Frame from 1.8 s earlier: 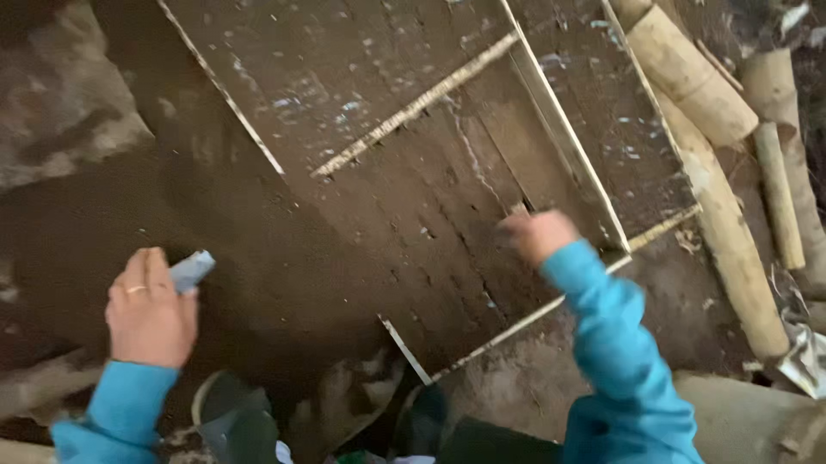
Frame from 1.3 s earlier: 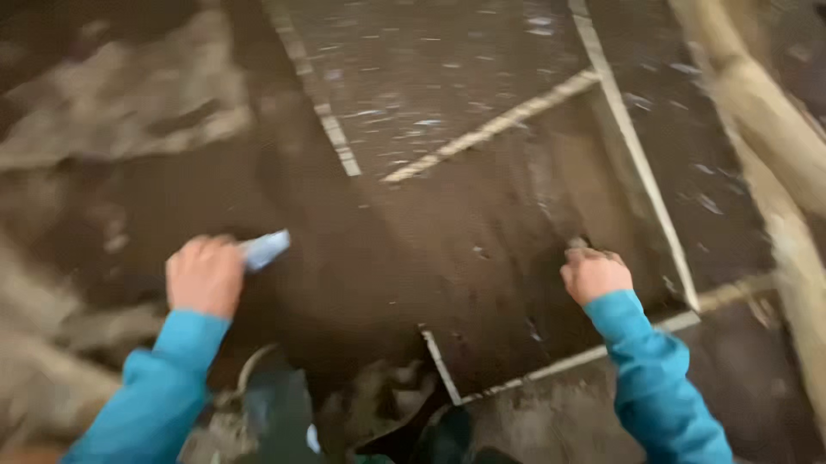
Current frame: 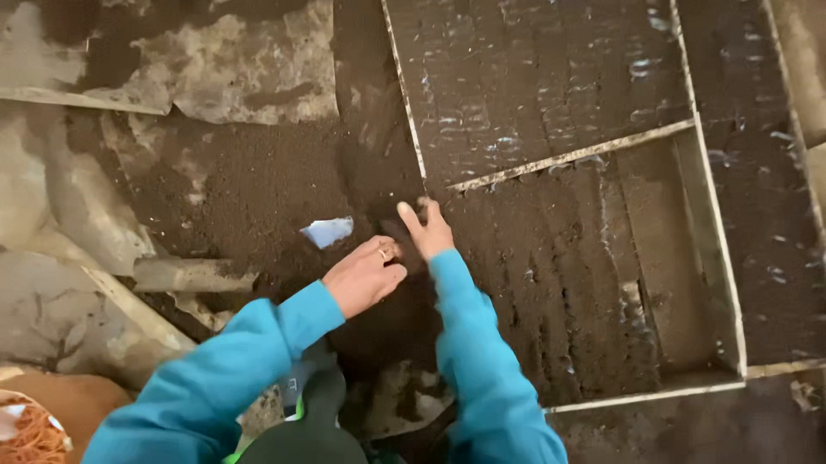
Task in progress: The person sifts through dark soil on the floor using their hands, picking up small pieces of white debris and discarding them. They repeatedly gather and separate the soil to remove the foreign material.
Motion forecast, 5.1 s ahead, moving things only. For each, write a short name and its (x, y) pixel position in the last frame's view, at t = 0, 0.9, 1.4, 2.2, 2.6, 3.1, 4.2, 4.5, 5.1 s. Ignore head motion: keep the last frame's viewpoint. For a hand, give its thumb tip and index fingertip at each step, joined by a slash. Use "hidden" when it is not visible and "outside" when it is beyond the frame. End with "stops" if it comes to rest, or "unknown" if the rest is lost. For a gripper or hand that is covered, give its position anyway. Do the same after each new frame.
small plastic soil bag: (391, 262) (392, 275) (385, 298) (644, 299) (640, 297) (633, 297) stops
small plastic soil bag: hidden hidden hidden hidden hidden (402, 274) (403, 267) (387, 266) (375, 294)
left hand: (397, 277)/(391, 277) (396, 292)/(389, 286) (394, 322)/(390, 297) (335, 251)/(312, 206) (320, 238)/(305, 248) (399, 279)/(402, 281) (397, 284)/(396, 279) (387, 277)/(381, 275) (383, 312)/(371, 299)
right hand: (400, 208)/(418, 203) (414, 249)/(398, 244) (417, 277)/(430, 251) (665, 312)/(652, 293) (631, 314)/(636, 299) (396, 203)/(403, 205) (379, 200)/(387, 209) (406, 223)/(397, 220) (384, 266)/(381, 257)

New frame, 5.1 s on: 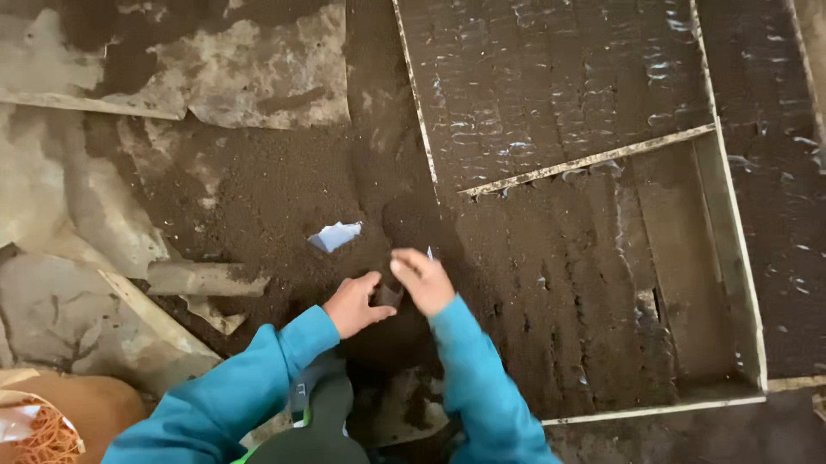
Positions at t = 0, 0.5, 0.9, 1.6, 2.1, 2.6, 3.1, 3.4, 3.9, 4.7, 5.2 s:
stack of small white plastic bags: (336, 236) (336, 236) (350, 227) (342, 239) stops
small plastic soil bag: (386, 294) (484, 311) (651, 297) stops
small plastic soil bag: hidden hidden hidden (379, 258) (383, 279) (387, 285) (408, 272) (409, 268) (406, 268) (391, 287) (457, 304)
left hand: (392, 311)/(380, 297) (398, 287)/(399, 244) (337, 238)/(329, 235) (363, 250)/(371, 246) (374, 281)/(374, 280) (377, 272)/(384, 272) (412, 275)/(399, 282) (408, 277)/(409, 272) (408, 274)/(401, 273) (399, 302)/(391, 299) (422, 314)/(432, 268)
right hand: (394, 264)/(392, 255) (489, 316)/(489, 294) (660, 328)/(642, 306) (373, 181)/(372, 183) (393, 277)/(393, 288) (391, 186)/(404, 158) (429, 205)/(423, 216) (388, 204)/(393, 216) (425, 272)/(419, 232) (386, 255)/(389, 246) (456, 312)/(453, 292)

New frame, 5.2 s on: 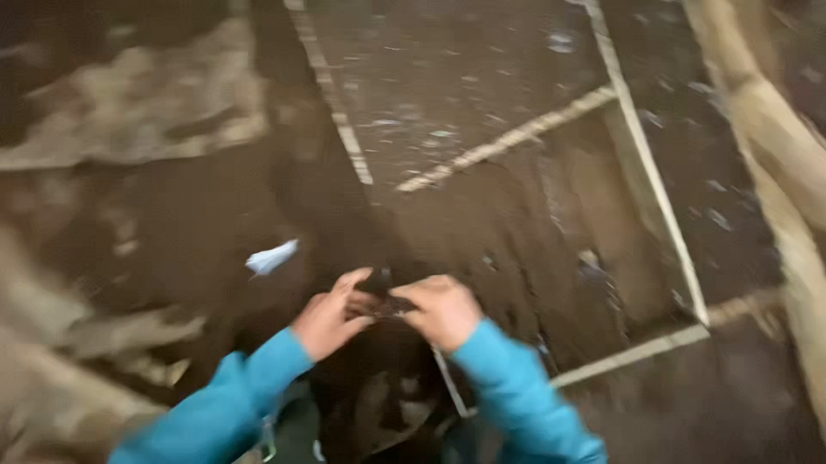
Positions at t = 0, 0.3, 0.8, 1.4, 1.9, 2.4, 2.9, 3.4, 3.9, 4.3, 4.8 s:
small plastic soil bag: (391, 305) (600, 241) (592, 251) (580, 265) (580, 265) (580, 265) (580, 265) (580, 265) (580, 265) hidden hidden
small plastic soil bag: (352, 317) (358, 317) (380, 298) (327, 303) (337, 296) (345, 285) (343, 288) (338, 331) (343, 310) (360, 313) (583, 250)
left hand: (368, 320)/(370, 272) (348, 327)/(352, 304) (365, 305)/(369, 298) (330, 299)/(323, 297) (345, 292)/(350, 295) (360, 301)/(361, 295) (353, 295)/(348, 294) (356, 350)/(345, 316) (353, 327)/(349, 313) (364, 327)/(361, 267) (366, 339)/(376, 298)
right hand: (402, 311)/(394, 292) (610, 243)/(600, 231) (535, 269)/(538, 239) (345, 312)/(351, 310) (312, 200)/(332, 203) (328, 221)/(343, 203) (351, 216)/(331, 243) (401, 296)/(412, 290) (369, 272)/(366, 268) (364, 326)/(366, 280) (609, 261)/(576, 245)

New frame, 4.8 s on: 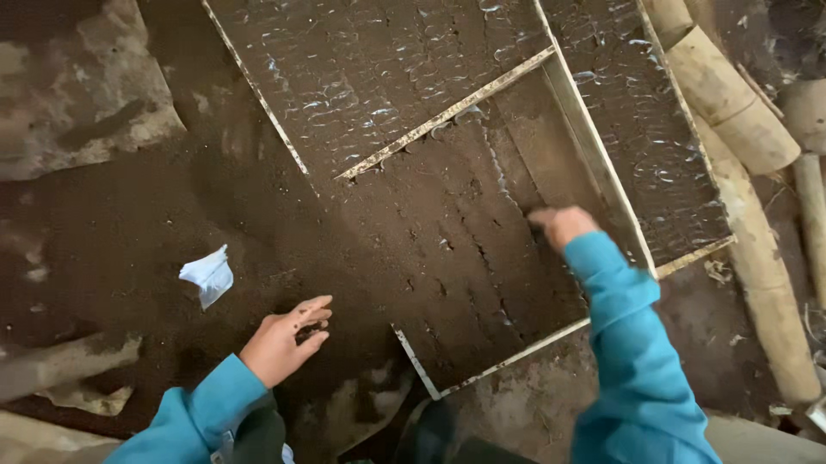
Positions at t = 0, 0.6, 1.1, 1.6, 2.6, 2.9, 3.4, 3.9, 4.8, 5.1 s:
small plastic soil bag: hidden hidden (317, 291) (293, 319) (269, 319) (286, 302) (283, 338) (285, 313) (309, 288) (301, 285)
left hand: (322, 340)/(329, 296) (321, 352)/(327, 335) (300, 337)/(309, 327) (269, 320)/(260, 290) (246, 323)/(250, 315) (270, 305)/(270, 302) (267, 361)/(273, 337) (257, 316)/(261, 309) (310, 306)/(306, 304) (312, 301)/(298, 307)
right hand: (564, 229)/(532, 216) (293, 293)/(289, 257) (303, 292)/(311, 285) (309, 321)/(308, 317) (214, 186)/(216, 140) (231, 212)/(245, 212) (283, 355)/(279, 343) (247, 219)/(273, 212) (300, 226)/(292, 233) (324, 260)/(311, 254)

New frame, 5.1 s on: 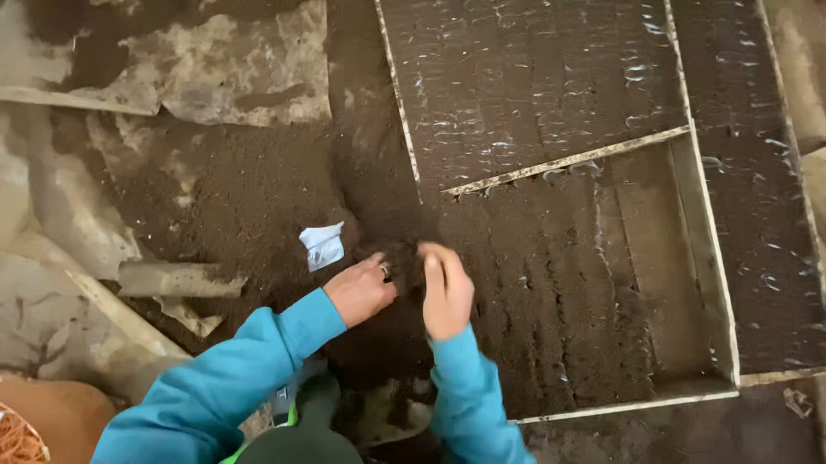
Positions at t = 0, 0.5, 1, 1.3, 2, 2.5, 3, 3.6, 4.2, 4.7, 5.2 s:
stack of small white plastic bags: (323, 245) (323, 245) (323, 245) (323, 245) (323, 245) (323, 232) (319, 232) (356, 226) (361, 311) (365, 310) (378, 301)
small plastic soil bag: (394, 273) (385, 301) (383, 300) (387, 300) (610, 274) (605, 249) hidden hidden hidden hidden hidden
small plastic soil bag: hidden hidden hidden hidden hidden hidden (346, 287) (310, 291) (452, 361) stops
left hand: (400, 290)/(386, 292) (395, 317)/(387, 304) (391, 318)/(382, 316) (384, 324)/(380, 300) (341, 277)/(344, 233) (330, 254)/(320, 254) (336, 273)/(338, 273) (305, 279)/(304, 277) (358, 320)/(367, 312) (356, 315)/(363, 317) (366, 312)/(365, 312)
right hand: (434, 256)/(421, 248) (384, 306)/(407, 280) (405, 297)/(392, 283) (393, 265)/(395, 256) (607, 288)/(611, 266) (615, 288)/(614, 255) (344, 294)/(350, 251) (372, 235)/(375, 223) (370, 313)/(370, 306) (368, 315)/(379, 299) (377, 313)/(383, 281)

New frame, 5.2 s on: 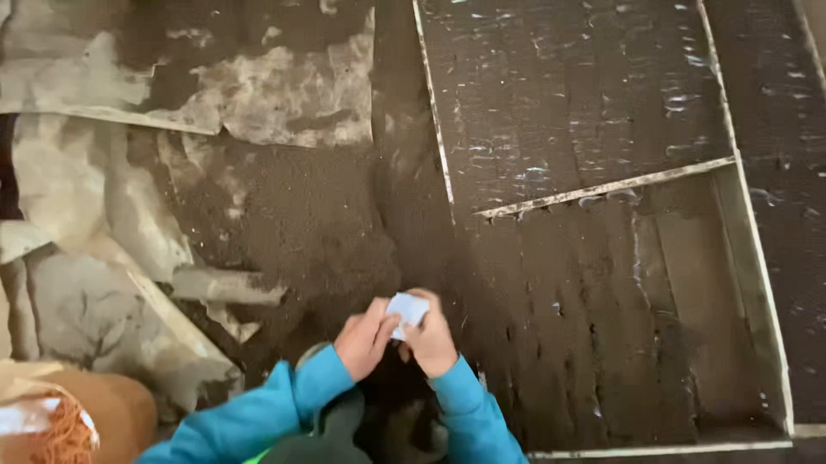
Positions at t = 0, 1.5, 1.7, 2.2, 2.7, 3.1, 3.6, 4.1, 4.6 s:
stack of small white plastic bags: (405, 313) (364, 245) (355, 247) stops
small plastic soil bag: hidden hidden (358, 257) (390, 272) (404, 307) (412, 309) (417, 294) (423, 281) (420, 279)
left hand: (394, 323)/(393, 323) (353, 248)/(350, 249) (342, 262)/(347, 253) (378, 268)/(374, 260) (395, 293)/(389, 297) (403, 315)/(403, 309) (418, 293)/(420, 289) (421, 292)/(422, 289) (423, 286)/(418, 286)
right hand: (404, 325)/(411, 294) (381, 139)/(393, 120) (364, 173)/(361, 178) (361, 193)/(364, 200) (448, 352)/(467, 323) (444, 238)/(418, 235) (442, 200)/(402, 219) (412, 224)/(425, 225) (445, 281)/(447, 243)

